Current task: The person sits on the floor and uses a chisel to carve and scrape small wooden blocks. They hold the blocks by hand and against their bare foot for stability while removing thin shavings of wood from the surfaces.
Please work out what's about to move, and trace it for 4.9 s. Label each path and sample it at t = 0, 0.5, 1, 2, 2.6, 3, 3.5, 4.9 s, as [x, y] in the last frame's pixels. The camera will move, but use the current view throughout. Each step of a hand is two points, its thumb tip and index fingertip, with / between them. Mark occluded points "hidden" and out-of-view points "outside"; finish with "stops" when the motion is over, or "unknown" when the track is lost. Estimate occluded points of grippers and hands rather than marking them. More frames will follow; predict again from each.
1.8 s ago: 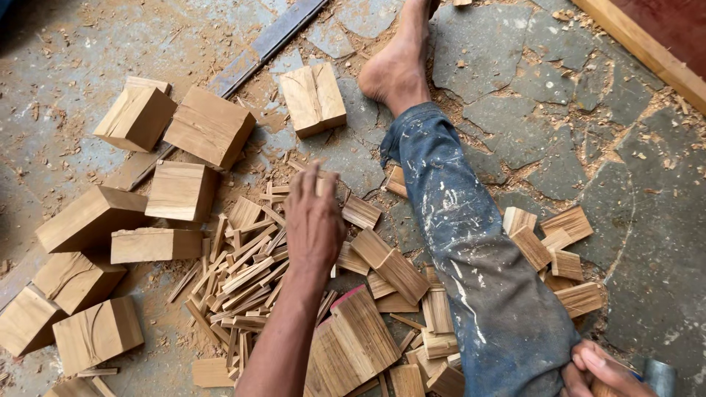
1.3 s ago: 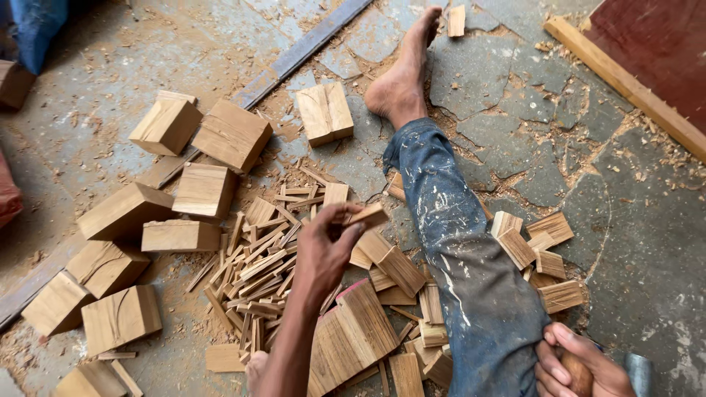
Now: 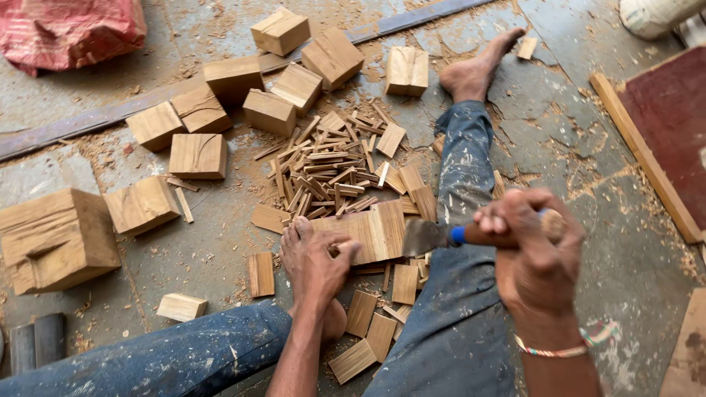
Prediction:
wide chisel with wooden handle and blue collar: [459, 235] [426, 221] [409, 236] [404, 247] [404, 249] [396, 256] [413, 255] [394, 250]
small brown wooden tile: [336, 248] [350, 259] [350, 261] [350, 263] [347, 262] [348, 261] [347, 257] [335, 253]
left hand: [355, 246]/[344, 236] [350, 263]/[354, 248] [351, 266]/[354, 248] [348, 266]/[351, 251] [347, 265]/[349, 250] [348, 267]/[349, 249] [340, 261]/[341, 250] [338, 253]/[332, 236]
right hand: [515, 198]/[511, 216] [382, 206]/[394, 226] [364, 220]/[375, 237] [362, 222]/[372, 236] [360, 226]/[369, 241] [371, 242]/[384, 259] [425, 225]/[430, 248] [401, 213]/[408, 236]

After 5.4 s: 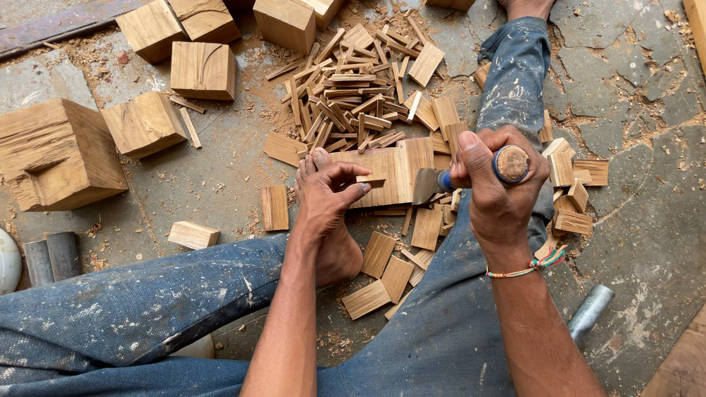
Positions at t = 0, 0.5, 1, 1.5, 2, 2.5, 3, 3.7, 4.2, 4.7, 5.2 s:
wide chisel with wooden handle and blue collar: [449, 180] [454, 174] [418, 181] [426, 184] [442, 203] [478, 200] [464, 167] [441, 154] [455, 133] [453, 154] [439, 152]
small brown wooden tile: [371, 181] [373, 193] [372, 193] [372, 193] [384, 209] [379, 205] [366, 197] [352, 201] [357, 194] stops
left hand: [369, 192]/[364, 175] [370, 197]/[369, 187] [368, 199]/[368, 186] [367, 200]/[367, 188] [370, 202]/[351, 178] [368, 204]/[373, 199] [359, 205]/[364, 185] [361, 197]/[353, 188] [355, 208]/[362, 188] [359, 200]/[363, 182] [364, 199]/[365, 184]
right hand: [466, 137]/[471, 163] [498, 122]/[492, 162] [435, 135]/[439, 176] [452, 131]/[456, 175] [456, 161]/[458, 192] [506, 156]/[501, 191] [418, 143]/[423, 169] [399, 134]/[409, 157] [412, 126]/[407, 131] [410, 128]/[415, 150] [398, 136]/[406, 156]

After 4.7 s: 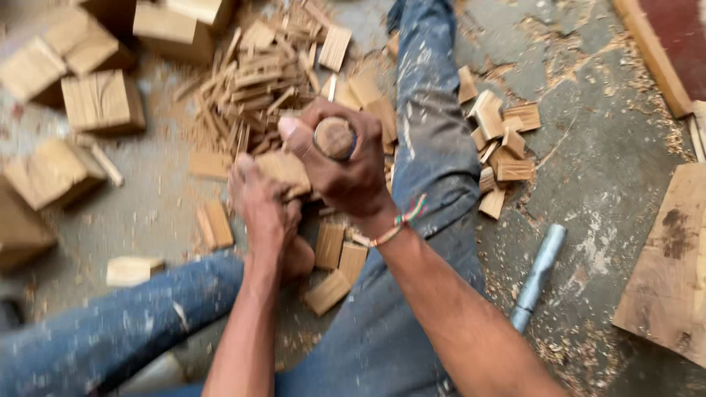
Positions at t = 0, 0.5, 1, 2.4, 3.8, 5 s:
wide chisel with wooden handle and blue collar: [333, 137] [317, 138] [320, 142] [338, 161] [312, 145] [287, 157]
left hand: [295, 199]/[293, 181] [298, 197]/[295, 182] [298, 204]/[296, 185] [300, 190]/[285, 172] [302, 188]/[298, 173] [302, 183]/[299, 170]
right hand: [279, 120]/[295, 141] [268, 131]/[286, 149] [277, 139]/[300, 155] [321, 121]/[338, 148] [321, 87]/[343, 130] [252, 92]/[286, 136]

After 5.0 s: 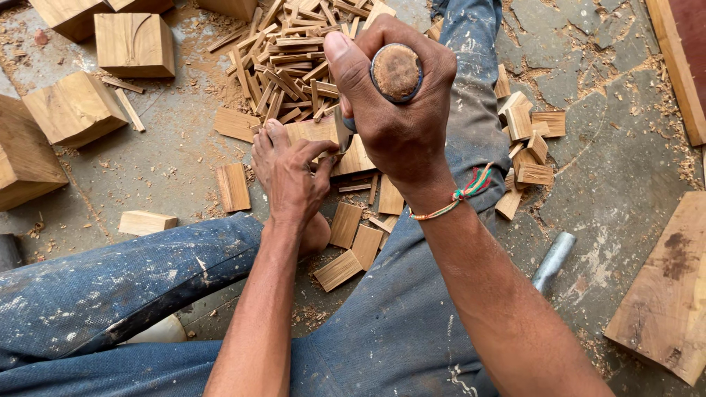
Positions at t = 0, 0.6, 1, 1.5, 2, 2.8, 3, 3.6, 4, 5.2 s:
wide chisel with wooden handle and blue collar: [355, 117] [355, 121] [346, 107] [363, 84] [355, 94] [348, 119] [351, 99] [323, 106] [324, 105] [347, 101]
left hand: [331, 158]/[331, 144] [330, 160]/[324, 146] [329, 153]/[326, 143] [320, 161]/[327, 154] [316, 148]/[318, 132] [321, 147]/[319, 139] [324, 152]/[321, 144] [323, 156]/[320, 145] [323, 155]/[319, 145] [314, 147]/[316, 142]
right hand: [336, 42]/[356, 95] [345, 55]/[363, 100] [319, 23]/[333, 62] [316, 50]/[338, 77] [310, 71]/[333, 89] [363, 78]/[374, 100] [371, 40]/[387, 88] [320, 45]/[339, 88] [306, 48]/[328, 89] [363, 44]/[377, 72]

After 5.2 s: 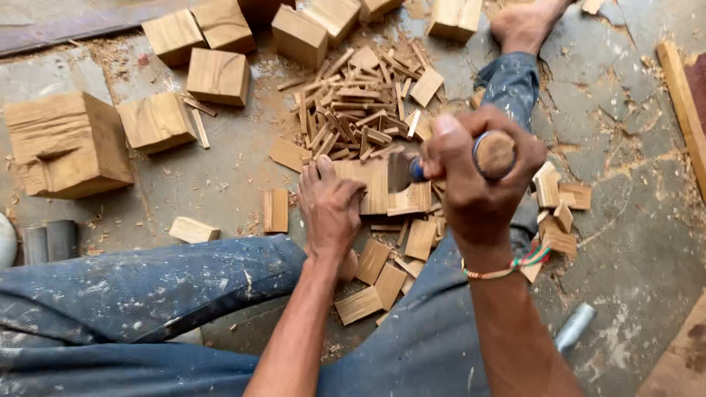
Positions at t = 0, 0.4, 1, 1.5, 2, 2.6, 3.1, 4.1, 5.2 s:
wide chisel with wooden handle and blue collar: [420, 169] [391, 170] [406, 165] [406, 165] [385, 180] [389, 180] [390, 177] [516, 299] [498, 305]
small brown wooden tile: [361, 192] [354, 195] [370, 177] [362, 195] [353, 198] [353, 198] [356, 195] hidden hidden
left hand: [358, 190]/[362, 186] [361, 198]/[358, 189] [368, 189]/[364, 185] [363, 198]/[361, 193] [359, 201]/[357, 192] [359, 201]/[357, 191] [356, 195]/[354, 190] [363, 173]/[359, 167] [399, 225]/[395, 230]
right hand: [443, 127]/[451, 151] [403, 118]/[411, 148] [382, 143]/[403, 138] [422, 129]/[428, 162] [392, 137]/[402, 169] [391, 140]/[401, 172] [382, 136]/[394, 169] [589, 253]/[590, 280] [564, 259]/[562, 283]

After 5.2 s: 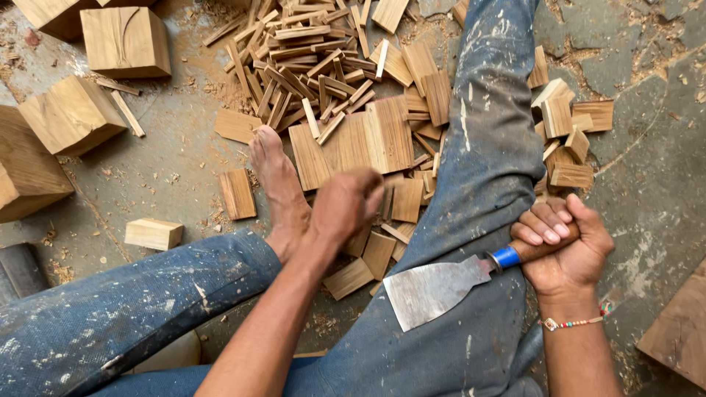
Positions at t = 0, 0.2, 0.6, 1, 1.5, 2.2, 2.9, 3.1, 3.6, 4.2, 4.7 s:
wide chisel with wooden handle and blue collar: [500, 259] [500, 258] [500, 260] [501, 260] [503, 260] [507, 278] [506, 272] stops
small grained wooden block: [571, 175] [571, 175] [571, 175] [571, 175] [571, 175] [571, 175] [570, 140] [586, 158] [579, 158] [570, 159] hidden
left hand: [380, 184]/[378, 189] [348, 142]/[336, 125] [396, 208]/[387, 201] [407, 231]/[392, 189] [383, 206]/[382, 190] [379, 227]/[358, 216] [378, 225]/[362, 216] [379, 223]/[363, 217] [377, 221]/[365, 214] stops
right hand: [577, 199]/[575, 228] [578, 198]/[574, 226] [578, 198]/[572, 225] [576, 198]/[571, 224] [574, 197]/[570, 222] [608, 226]/[560, 217] [536, 152]/[576, 126] [565, 165]/[576, 160] [528, 194]/[540, 157] [522, 192]/[549, 165] [555, 144]/[571, 143]

